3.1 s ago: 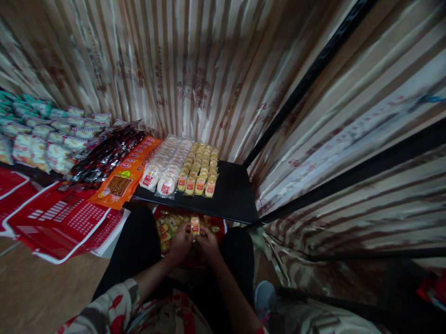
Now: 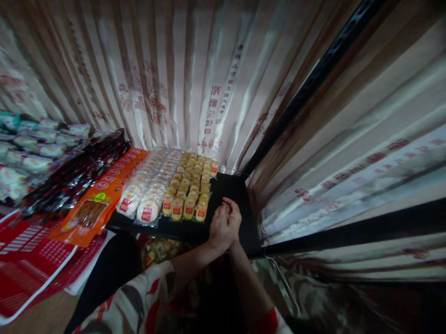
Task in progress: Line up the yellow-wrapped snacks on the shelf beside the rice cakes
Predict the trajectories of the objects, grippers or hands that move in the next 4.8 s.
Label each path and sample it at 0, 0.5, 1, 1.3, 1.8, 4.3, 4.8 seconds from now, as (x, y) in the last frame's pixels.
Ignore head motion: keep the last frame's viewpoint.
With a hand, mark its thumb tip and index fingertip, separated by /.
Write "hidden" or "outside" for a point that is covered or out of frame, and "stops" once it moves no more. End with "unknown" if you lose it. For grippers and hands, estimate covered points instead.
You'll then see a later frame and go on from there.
yellow-wrapped snack with red label: hidden hidden hidden hidden (180, 270) (215, 175) (215, 175)

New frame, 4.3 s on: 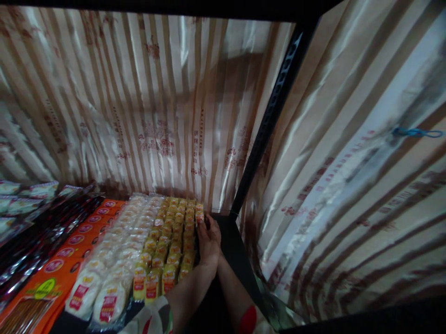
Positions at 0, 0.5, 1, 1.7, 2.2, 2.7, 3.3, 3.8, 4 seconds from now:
yellow-wrapped snack with red label: hidden hidden hidden hidden hidden hidden outside outside (212, 329)

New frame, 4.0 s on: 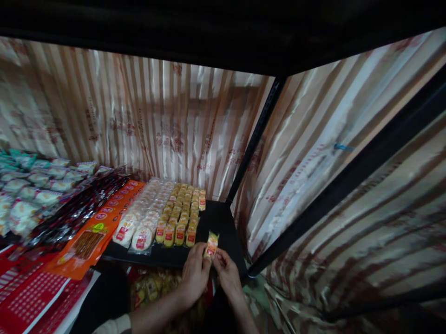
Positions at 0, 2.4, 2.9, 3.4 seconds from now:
yellow-wrapped snack with red label: (211, 247) (202, 207) stops
right hand: (212, 254)/(210, 250) (202, 251)/(199, 245) unknown

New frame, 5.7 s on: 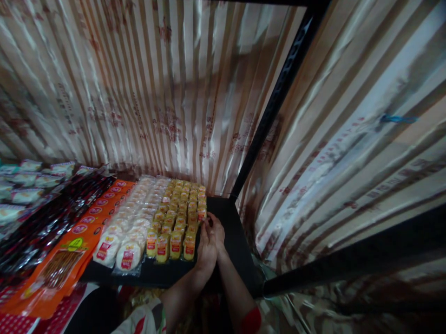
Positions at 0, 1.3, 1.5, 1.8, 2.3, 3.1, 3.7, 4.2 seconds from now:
yellow-wrapped snack with red label: hidden hidden hidden hidden hidden outside (165, 328) (181, 328)
left hand: (209, 231)/(204, 223) (213, 254)/(207, 237) (206, 294)/(204, 268) outside outside outside/(155, 328) (155, 328)/(157, 307) (177, 329)/(190, 308)
right hand: (205, 219)/(205, 215) (210, 232)/(212, 224) (208, 261)/(207, 247) outside/(162, 331) outside (166, 333)/(169, 314) (176, 326)/(182, 298) outside/(179, 320)

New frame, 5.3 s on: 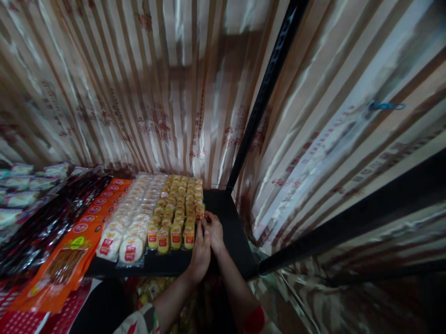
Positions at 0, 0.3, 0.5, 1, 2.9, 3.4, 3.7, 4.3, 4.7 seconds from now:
yellow-wrapped snack with red label: hidden hidden hidden hidden hidden (168, 302) (165, 308) (166, 309) (166, 319)
right hand: (203, 218)/(203, 213) (201, 216)/(203, 208) (201, 215)/(201, 208) (203, 221)/(206, 214) (170, 326)/(162, 305) (179, 304)/(175, 293) (175, 305)/(174, 294) (174, 316)/(176, 307) (168, 333)/(166, 311)

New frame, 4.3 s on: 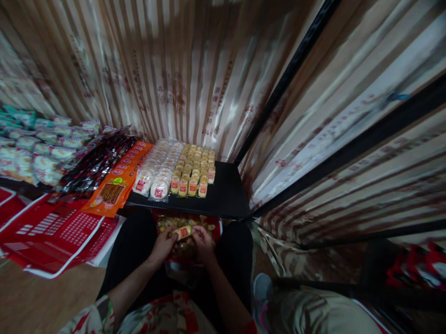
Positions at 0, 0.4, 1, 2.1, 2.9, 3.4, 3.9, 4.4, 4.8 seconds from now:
yellow-wrapped snack with red label: (183, 232) (185, 235) (217, 207) (213, 180) stops
left hand: (177, 233)/(178, 230) (182, 238)/(188, 231) (209, 212)/(209, 201) (220, 192)/(214, 184) (188, 235)/(193, 232) (174, 238)/(175, 233) (170, 228)/(169, 226) (178, 238)/(183, 234) (179, 236)/(183, 231)
right hand: (192, 231)/(192, 229) (190, 236)/(187, 228) (217, 210)/(218, 204) (214, 182)/(216, 182) (216, 204)/(215, 200) (192, 235)/(187, 233) (194, 228)/(192, 227) (194, 230)/(191, 225) (197, 225)/(196, 223)

